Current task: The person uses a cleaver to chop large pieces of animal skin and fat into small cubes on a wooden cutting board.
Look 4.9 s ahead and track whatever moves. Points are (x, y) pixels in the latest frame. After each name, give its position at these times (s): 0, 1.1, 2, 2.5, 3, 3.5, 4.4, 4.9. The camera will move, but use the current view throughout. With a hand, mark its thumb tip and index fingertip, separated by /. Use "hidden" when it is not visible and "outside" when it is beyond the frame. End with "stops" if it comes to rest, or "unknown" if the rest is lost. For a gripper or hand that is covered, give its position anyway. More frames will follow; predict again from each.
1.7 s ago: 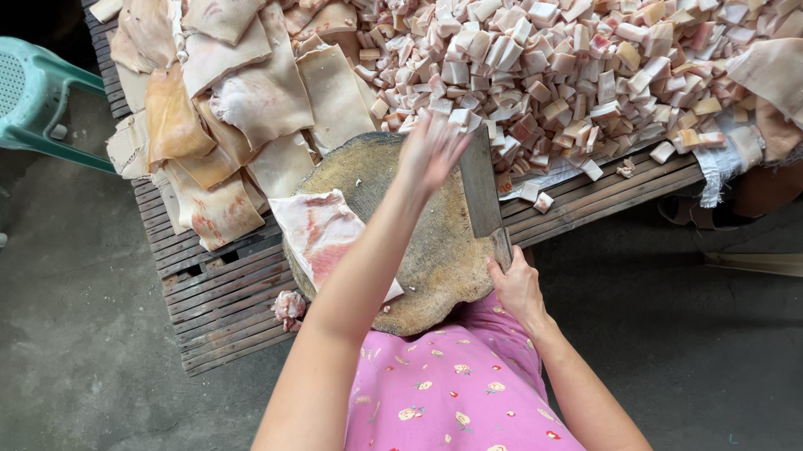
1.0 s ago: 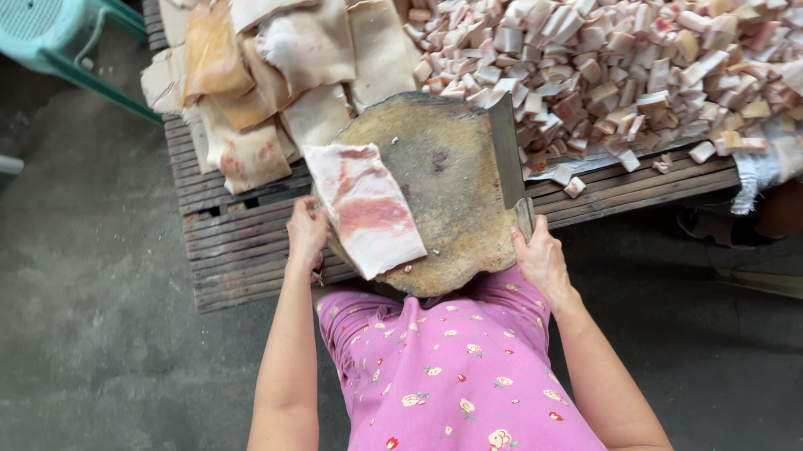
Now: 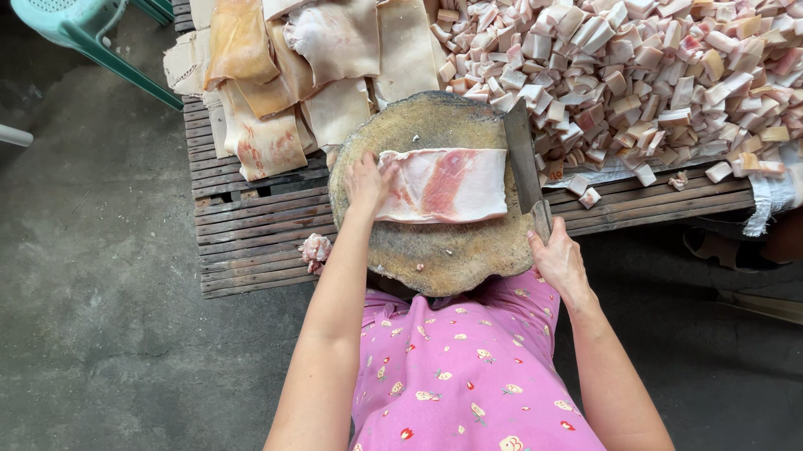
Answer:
steel cleaver: (523, 163) (508, 66) (464, 135) (467, 171) (521, 74) (433, 142) (522, 92) (447, 135)
pink and white pork fat slab: (442, 185) (418, 190) (411, 197) (411, 194) (414, 190) (410, 210) (402, 201) (405, 193)
left hand: (395, 166)/(373, 157) (384, 187)/(364, 182) (374, 188)/(368, 186) (372, 186)/(365, 183) (384, 177)/(378, 176) (402, 203)/(404, 191) (379, 187)/(374, 185) (382, 175)/(379, 175)
right hand: (529, 231)/(543, 231) (485, 193)/(501, 186) (485, 198)/(495, 206) (486, 235)/(503, 232) (487, 196)/(503, 186) (457, 198)/(475, 191) (489, 215)/(503, 210) (477, 213)/(494, 211)

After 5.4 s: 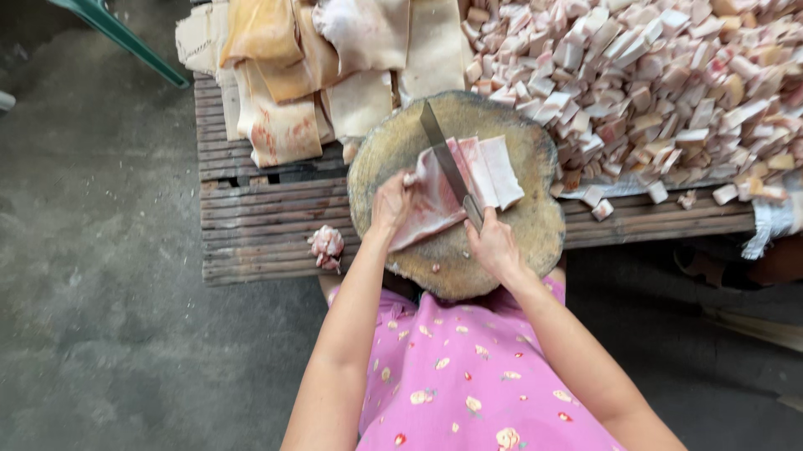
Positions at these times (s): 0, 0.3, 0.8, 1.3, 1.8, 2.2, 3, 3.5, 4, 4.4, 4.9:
steel cleaver: (445, 157) (436, 123) (489, 98) (469, 182) (456, 99) (420, 140) (467, 142) (465, 156) (418, 166) (401, 111) (447, 100)
left hand: (412, 191)/(413, 181) (413, 194)/(412, 190) (400, 183)/(395, 177) (392, 172)/(391, 171) (408, 168)/(397, 164) (421, 189)/(425, 173) (398, 191)/(406, 181) (405, 165)/(405, 153) (398, 169)/(387, 157) (418, 182)/(411, 173) (390, 179)/(380, 159)
right hand: (466, 228)/(483, 216) (456, 187)/(474, 187) (503, 216)/(516, 208) (496, 247)/(510, 249) (470, 205)/(481, 188) (450, 208)/(465, 199) (480, 236)/(493, 233) (486, 227)/(500, 231) (445, 225)/(461, 209) (425, 174)/(445, 163) (472, 203)/(482, 203)

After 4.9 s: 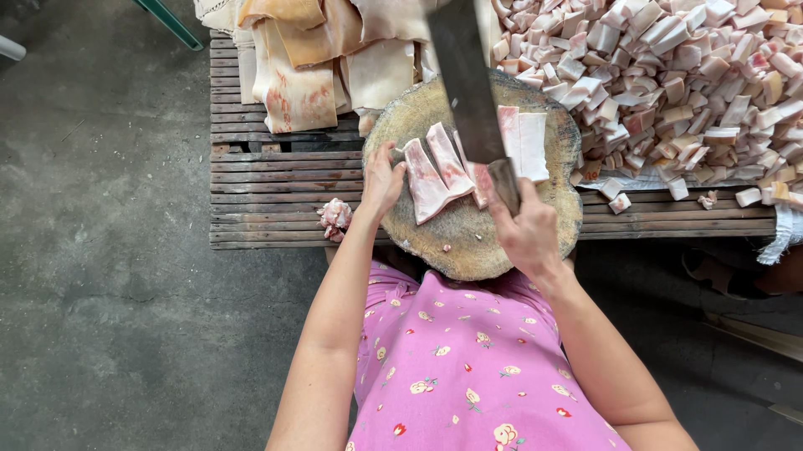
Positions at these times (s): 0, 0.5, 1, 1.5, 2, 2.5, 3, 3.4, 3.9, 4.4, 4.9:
steel cleaver: (469, 88) (450, 161) (498, 102) (404, 151) (411, 163) (404, 154) (410, 167) (401, 116) (556, 149) (534, 162) (584, 130)
pink and white pork fat slab: (430, 183) (423, 185) (422, 188) (417, 180) (410, 180) (411, 182) (420, 206) (424, 190) hidden hidden hidden
thin tapered pork trimming: hidden hidden hidden hidden hidden hidden hidden hidden (410, 204) (462, 136) (511, 167)
left hand: (401, 167)/(391, 145) (415, 193)/(402, 172) (379, 192)/(370, 172) (415, 197)/(405, 190) (416, 193)/(406, 192) (409, 197)/(407, 195) (407, 189)/(403, 182) (425, 208)/(417, 190) (407, 216)/(400, 208) (453, 153)/(456, 139) (492, 162)/(489, 159)
right hand: (488, 198)/(498, 199) (482, 233)/(495, 231) (479, 227)/(493, 220) (434, 216)/(451, 210) (441, 233)/(457, 225) (434, 223)/(452, 216) (437, 234)/(455, 225) (427, 185)/(442, 180) (545, 218)/(564, 219) (530, 239)/(544, 237) (570, 217)/(583, 215)

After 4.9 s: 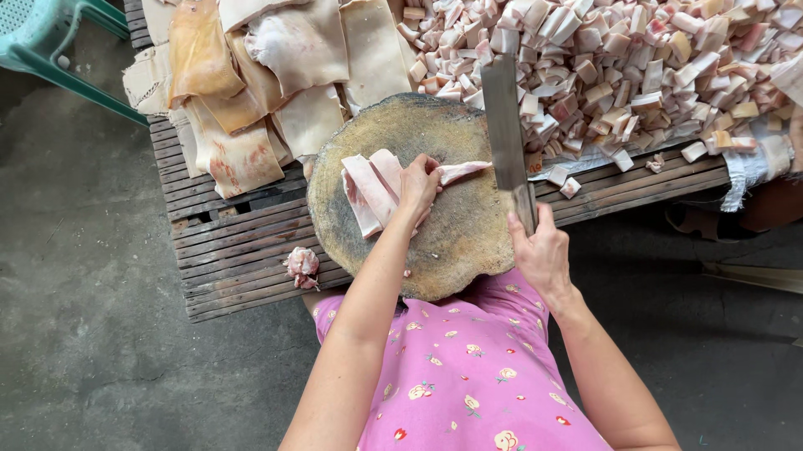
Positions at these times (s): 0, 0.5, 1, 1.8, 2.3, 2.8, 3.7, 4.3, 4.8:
steel cleaver: (504, 128) (467, 151) (545, 123) (511, 167) (505, 160) (490, 154) (479, 83) (462, 110) (470, 86)
thin tapered pork trimming: (460, 170) (447, 176) (486, 164) hidden hidden hidden hidden hidden hidden
pale pink pork strip: hidden hidden hidden hidden (365, 188) (443, 162) (439, 170) stops
left hand: (440, 170)/(438, 167) (437, 170)/(435, 163) (479, 171)/(476, 157) (423, 210)/(417, 199) (394, 193)/(388, 182) (419, 171)/(412, 165) (420, 172)/(415, 167) (427, 171)/(422, 170) (429, 170)/(427, 159)
right hand: (511, 215)/(527, 209) (486, 213)/(496, 215) (538, 214)/(547, 217) (513, 236)/(523, 236) (517, 236)/(531, 223) (509, 221)/(520, 211) (482, 192)/(498, 189) (474, 203)/(491, 197) (485, 201)/(500, 191)

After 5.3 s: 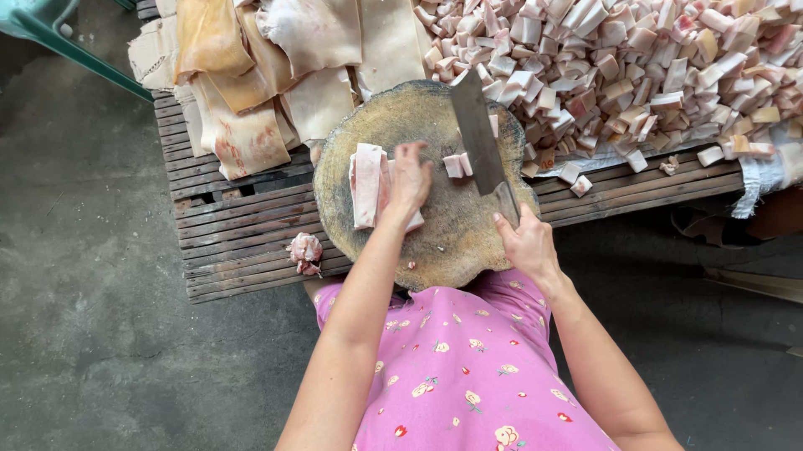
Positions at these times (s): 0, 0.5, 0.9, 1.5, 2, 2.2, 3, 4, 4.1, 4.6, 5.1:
steel cleaver: (478, 135) (457, 168) (481, 163) (448, 143) (481, 85) (439, 156) (447, 150) (521, 114) (525, 132) (536, 55) (519, 35)
wide white pork strip: (404, 204) (404, 216) (431, 158) (427, 171) (422, 177) (418, 181) (423, 180) hidden hidden hidden hidden
handful of pork fat cubes: hidden (457, 152) (457, 152) (457, 152) (457, 152) (457, 152) (457, 152) (457, 152) (467, 140) outside hidden
left hand: (429, 165)/(422, 148) (416, 192)/(406, 181) (416, 163)/(409, 154) (411, 176)/(405, 166) (413, 176)/(407, 172) (409, 176)/(405, 172) (419, 175)/(420, 170) (466, 192)/(432, 152) (474, 187)/(441, 146) (496, 69)/(462, 34) (379, 112)/(376, 97)
right hand: (495, 215)/(508, 215) (483, 234)/(499, 236) (498, 234)/(513, 234) (472, 206)/(490, 204) (475, 200)/(489, 196) (465, 220)/(482, 217) (475, 222)/(491, 219) (517, 204)/(533, 208) (520, 209)/(537, 213) (524, 144)/(532, 151) (522, 101)/(539, 97)

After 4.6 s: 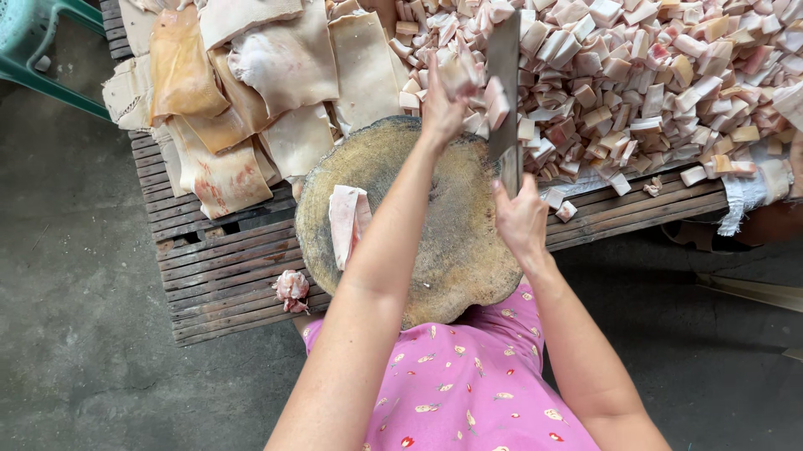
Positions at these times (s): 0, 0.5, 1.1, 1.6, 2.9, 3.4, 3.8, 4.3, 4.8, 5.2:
steel cleaver: (503, 90) (485, 70) (493, 192) (471, 186) (434, 183) (419, 186) (432, 133) (417, 182) (406, 210) (463, 187)
red-streaked pork strip: (355, 234) (355, 234) (355, 234) (432, 198) (420, 205) (425, 199) (422, 203) (419, 209) hidden hidden
narrow pale pork strip: (341, 223) (341, 223) (332, 213) (335, 224) (335, 224) (335, 224) (335, 224) (335, 224) (341, 219) (347, 203)
left hand: (468, 98)/(431, 64) (351, 149)/(348, 133) (330, 232)/(329, 221) (406, 205)/(399, 201) (395, 209)/(391, 205) (404, 207)/(401, 203) (402, 204)/(402, 195) (411, 213)/(407, 205) (372, 250)/(336, 223) (357, 219)/(355, 197)
right hand: (497, 181)/(507, 185) (493, 136)/(510, 130) (500, 269)/(514, 260) (482, 249)/(496, 241) (458, 244)/(475, 246) (444, 243)/(462, 237) (451, 239)/(469, 232) (443, 240)/(459, 237) (447, 276)/(464, 267) (484, 249)/(504, 248)

